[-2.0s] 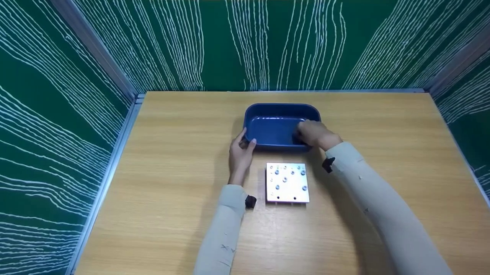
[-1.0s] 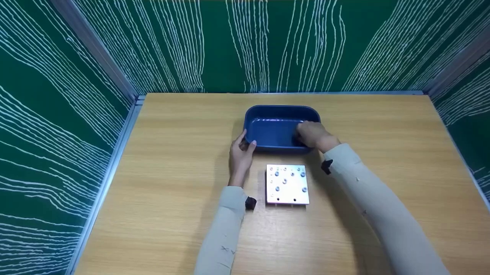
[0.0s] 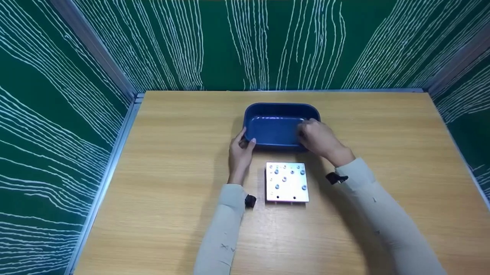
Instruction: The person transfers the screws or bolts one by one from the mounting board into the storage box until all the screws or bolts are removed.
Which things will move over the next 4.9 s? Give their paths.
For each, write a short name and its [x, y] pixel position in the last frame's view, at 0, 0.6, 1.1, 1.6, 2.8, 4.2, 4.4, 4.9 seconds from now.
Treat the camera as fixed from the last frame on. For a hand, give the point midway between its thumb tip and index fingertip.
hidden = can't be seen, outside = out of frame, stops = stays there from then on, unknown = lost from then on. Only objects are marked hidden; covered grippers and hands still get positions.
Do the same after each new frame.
right hand: [307, 132] [308, 140] [307, 150] [308, 156] [305, 166] stops

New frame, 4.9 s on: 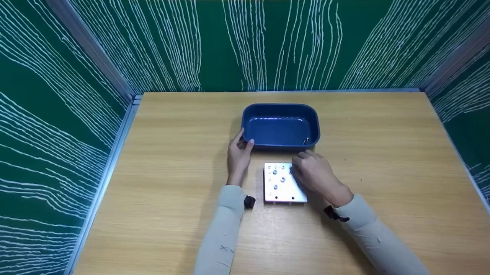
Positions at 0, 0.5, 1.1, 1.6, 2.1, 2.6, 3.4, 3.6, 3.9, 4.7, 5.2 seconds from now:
small metal screw: hidden hidden [297, 162] [298, 156] [299, 150] [300, 143] [299, 138] [297, 137] [296, 137] hidden hidden
right hand: [303, 164] [305, 162] [306, 159] [308, 153] [307, 147] [308, 138] [306, 131] stops

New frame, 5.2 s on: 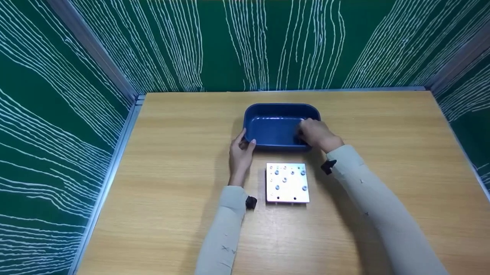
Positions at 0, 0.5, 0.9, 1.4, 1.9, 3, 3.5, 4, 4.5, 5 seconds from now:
right hand: [307, 132] [309, 135] [308, 135] [305, 132] [300, 142] [296, 165] [294, 166] stops

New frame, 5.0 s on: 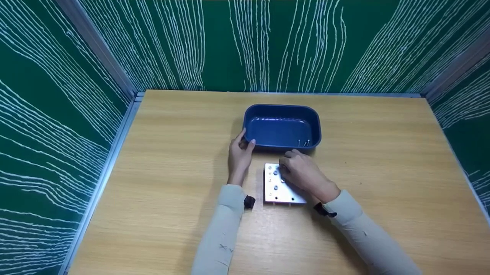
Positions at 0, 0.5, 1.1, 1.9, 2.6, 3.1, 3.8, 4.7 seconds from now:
small metal screw: hidden hidden [286, 162] [295, 149] [299, 140] [299, 137] [297, 137] hidden
right hand: [290, 166] [291, 165] [294, 162] [304, 147] [307, 139] [308, 135] [305, 134] [304, 134]

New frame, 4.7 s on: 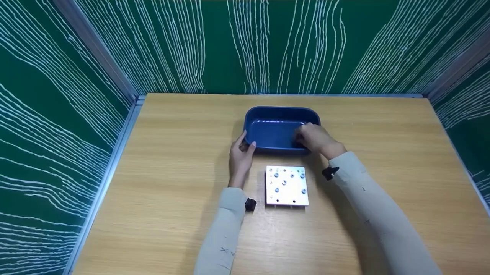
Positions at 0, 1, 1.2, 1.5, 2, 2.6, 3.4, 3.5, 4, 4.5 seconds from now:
right hand: [304, 136] [303, 136] [303, 136] [303, 136] [305, 136] [302, 135] [293, 145] [292, 147] [287, 155] [284, 161]

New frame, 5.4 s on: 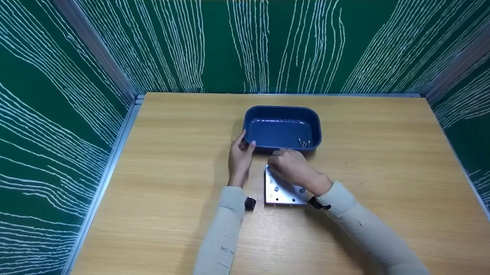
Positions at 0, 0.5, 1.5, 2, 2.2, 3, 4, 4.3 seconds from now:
small metal screw: [270, 168] [270, 169] hidden hidden hidden hidden [280, 156] [285, 149]
right hand: [279, 164] [278, 167] [276, 166] [276, 166] [277, 166] [278, 163] [289, 151] [294, 146]

